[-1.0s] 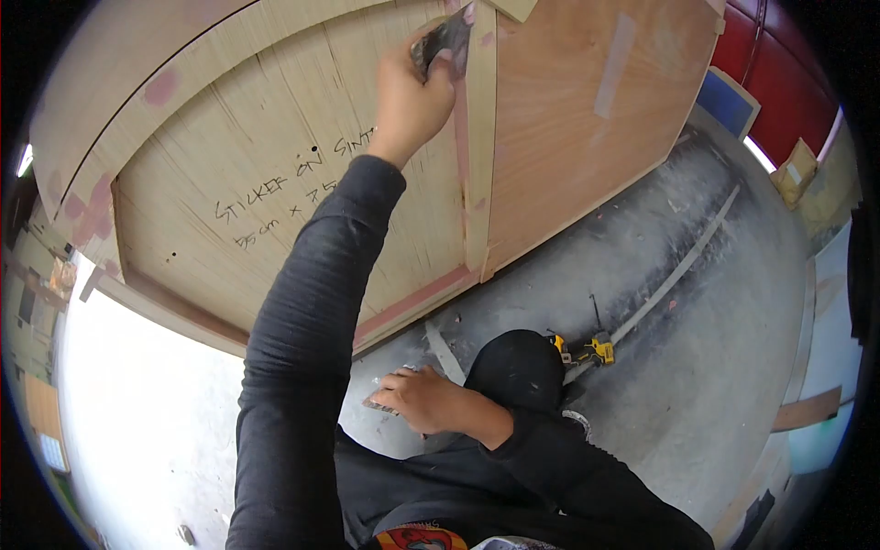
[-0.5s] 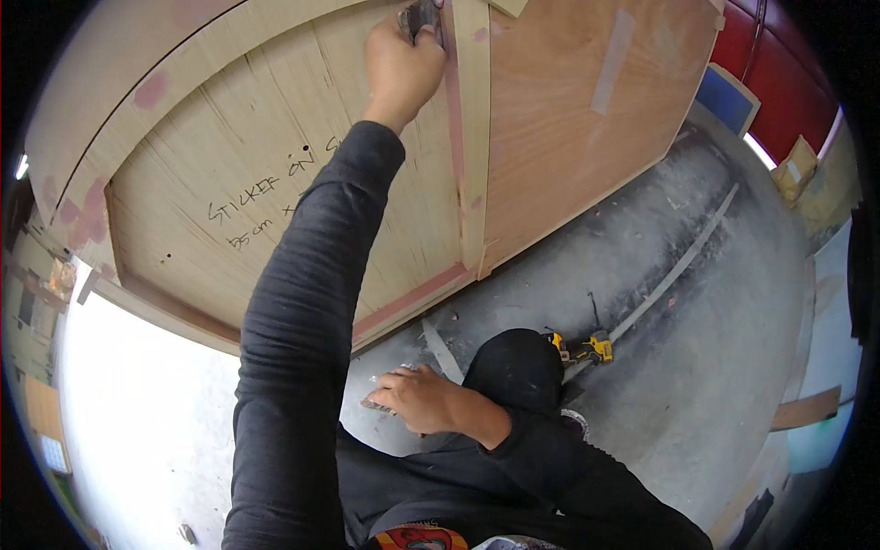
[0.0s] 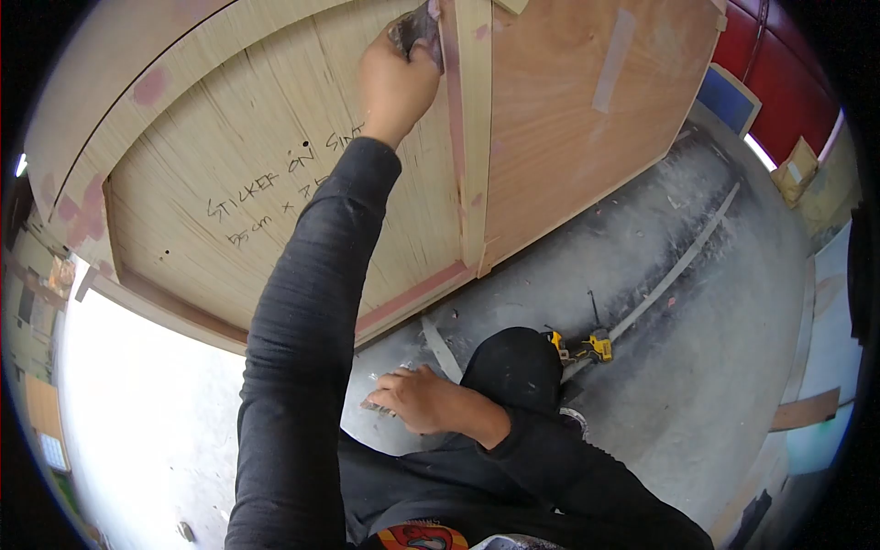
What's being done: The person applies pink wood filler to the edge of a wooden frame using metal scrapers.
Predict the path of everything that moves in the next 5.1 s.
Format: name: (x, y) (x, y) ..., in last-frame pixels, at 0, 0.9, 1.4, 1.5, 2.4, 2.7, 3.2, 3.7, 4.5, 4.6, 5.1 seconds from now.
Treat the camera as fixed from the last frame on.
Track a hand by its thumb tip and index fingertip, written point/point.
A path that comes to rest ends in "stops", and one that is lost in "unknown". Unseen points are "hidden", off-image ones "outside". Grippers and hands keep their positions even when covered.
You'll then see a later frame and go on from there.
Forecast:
metal scraper with pink filler: (418, 30) (436, 47) (422, 21) (426, 22) (429, 27) (418, 13) (417, 24) (430, 28) (416, 54) (425, 49) (416, 44)
left hand: (418, 43)/(413, 23) (440, 60)/(438, 35) (422, 32)/(419, 22) (435, 34)/(433, 26) (438, 37)/(436, 16) (425, 24)/(419, 14) (421, 31)/(418, 13) (438, 32)/(439, 29) (417, 69)/(412, 49) (422, 65)/(419, 45) (421, 56)/(418, 34)

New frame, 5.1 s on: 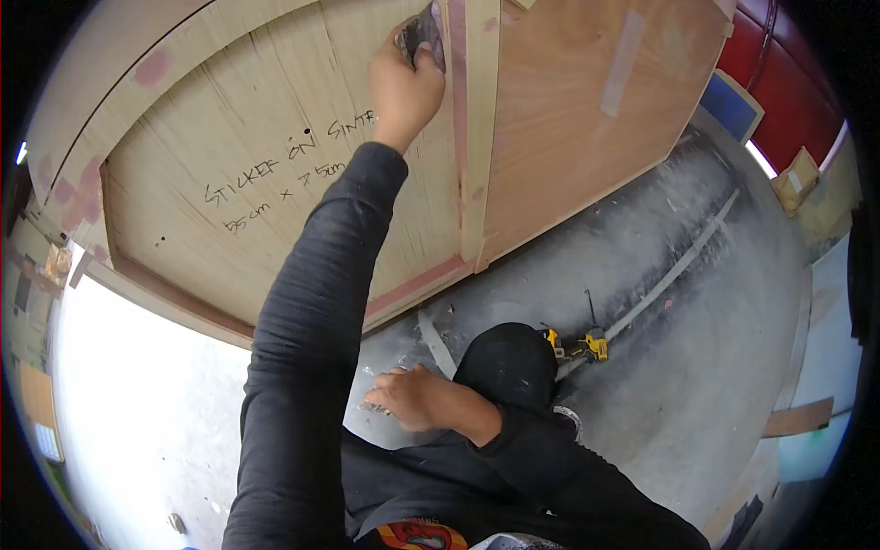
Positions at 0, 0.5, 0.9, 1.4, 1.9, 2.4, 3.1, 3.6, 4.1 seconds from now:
metal scraper with pink filler: (422, 34) (434, 47) (431, 6) (423, 108) (428, 157) (443, 210) (457, 204) (458, 208) (469, 191)
metal scraper: (375, 406) (377, 408) (382, 406) (378, 406) (389, 414) (413, 421) (411, 420) (412, 417) (418, 419)
left hand: (427, 46)/(425, 24) (450, 58)/(443, 41) (437, 10)/(438, 4) (426, 117)/(418, 103) (430, 165)/(426, 151) (443, 217)/(441, 205) (455, 225)/(454, 212) (457, 218)/(456, 201) (476, 207)/(468, 190)
right hand: (394, 408)/(373, 404) (394, 408)/(376, 404) (407, 407)/(377, 400) (394, 407)/(383, 399) (408, 414)/(393, 407) (438, 425)/(421, 419) stops

